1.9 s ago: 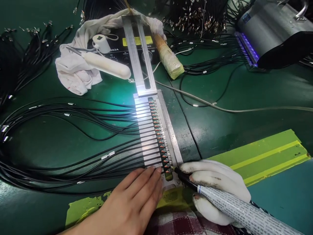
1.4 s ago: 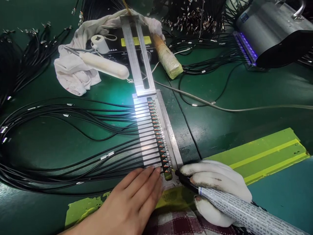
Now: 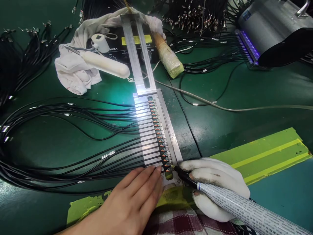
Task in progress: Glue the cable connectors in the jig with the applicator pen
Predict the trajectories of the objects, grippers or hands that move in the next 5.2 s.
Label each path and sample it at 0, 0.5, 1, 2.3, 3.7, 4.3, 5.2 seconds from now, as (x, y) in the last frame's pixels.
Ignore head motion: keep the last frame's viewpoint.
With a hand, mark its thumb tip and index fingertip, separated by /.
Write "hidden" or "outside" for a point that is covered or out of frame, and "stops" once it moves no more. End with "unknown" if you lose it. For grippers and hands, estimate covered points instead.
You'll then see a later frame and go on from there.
syringe-style glue applicator pen: (233, 203) (235, 207) (234, 204) (239, 215) (240, 217) (236, 211) (239, 216)
left hand: (161, 207)/(169, 183) (156, 202)/(166, 184) (155, 202)/(165, 184) (155, 211)/(167, 190) (156, 208)/(167, 189) stops
right hand: (195, 188)/(191, 180) (199, 191)/(194, 184) (198, 191)/(192, 182) (200, 197)/(194, 190) (202, 199)/(196, 194) (199, 197)/(194, 190) (201, 199)/(196, 192)

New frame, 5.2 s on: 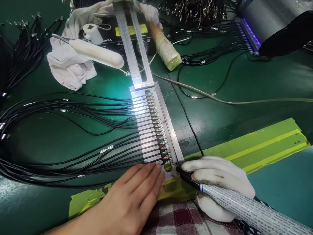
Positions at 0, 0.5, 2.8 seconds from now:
syringe-style glue applicator pen: (236, 202) (234, 200) outside
tape-wrapped pen sleeve: (165, 49) (165, 49) (173, 119)
left hand: (154, 198)/(167, 179) (156, 197)/(166, 179) (126, 110)/(141, 88)

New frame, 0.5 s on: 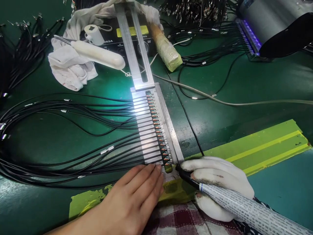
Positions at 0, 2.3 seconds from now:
syringe-style glue applicator pen: (236, 202) outside
tape-wrapped pen sleeve: (166, 50) (174, 120)
left hand: (157, 198)/(166, 180) (127, 111)/(142, 90)

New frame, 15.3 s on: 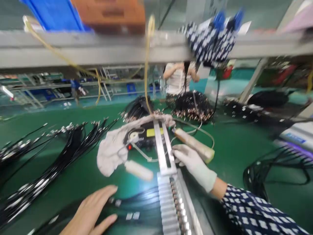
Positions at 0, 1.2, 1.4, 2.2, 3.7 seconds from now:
bunch of black cables with connectors: (93, 206) (70, 234) outside outside outside
left hand: (113, 212)/(117, 190) outside/(102, 233) (120, 221)/outside outside outside
right hand: (173, 149)/(172, 148) (177, 173)/(173, 168) stops

